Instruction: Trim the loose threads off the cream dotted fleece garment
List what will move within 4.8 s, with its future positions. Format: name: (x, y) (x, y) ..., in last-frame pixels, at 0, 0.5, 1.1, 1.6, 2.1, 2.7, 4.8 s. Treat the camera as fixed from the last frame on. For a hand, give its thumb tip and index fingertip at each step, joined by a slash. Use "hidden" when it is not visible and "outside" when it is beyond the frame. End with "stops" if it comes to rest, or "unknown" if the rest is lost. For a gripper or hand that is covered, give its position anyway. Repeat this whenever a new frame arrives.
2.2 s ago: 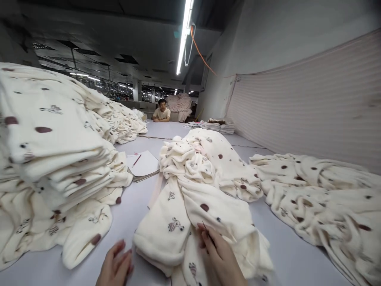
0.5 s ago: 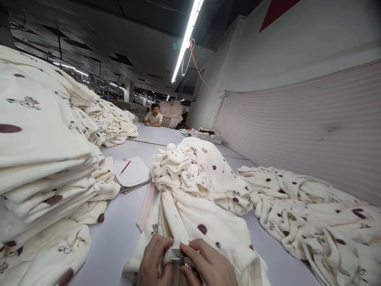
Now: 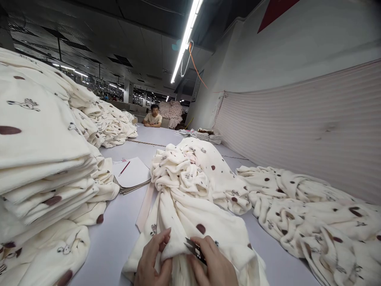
black thread snips: (195, 250) (188, 250) (185, 266) (202, 251) (193, 247) (193, 252) (192, 244)
left hand: (168, 254)/(172, 238) (166, 236)/(175, 241) (155, 232)/(170, 227) (169, 256)/(169, 259) (186, 261)/(182, 263) (166, 253)/(161, 259) (170, 239)/(177, 238)
right hand: (196, 253)/(191, 240) (186, 253)/(184, 242) (177, 269)/(182, 251) (189, 247)/(188, 248) (189, 248)/(188, 240) (191, 256)/(186, 247) (190, 244)/(186, 240)

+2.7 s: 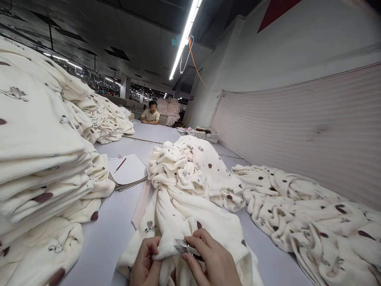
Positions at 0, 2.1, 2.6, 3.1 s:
cream dotted fleece garment: (188, 237) (190, 234) (193, 230) (192, 229)
black thread snips: (189, 249) (189, 241) (186, 245) (206, 246)
left hand: (163, 250)/(158, 256) (167, 237)/(173, 235) (171, 226)/(173, 228) (168, 223)/(171, 223)
right hand: (187, 253)/(182, 244) (187, 242)/(183, 237) (186, 249)/(177, 233) (193, 238)/(190, 245)

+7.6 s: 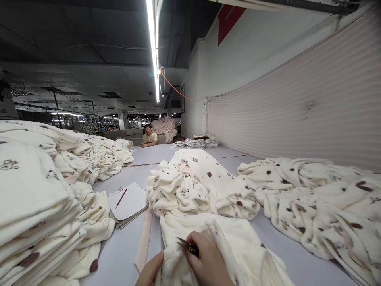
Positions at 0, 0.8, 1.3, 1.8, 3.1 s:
cream dotted fleece garment: (214, 250) (214, 254) (213, 256) (220, 259) (220, 279)
black thread snips: (188, 246) (190, 258) (191, 266) (193, 259) (210, 216)

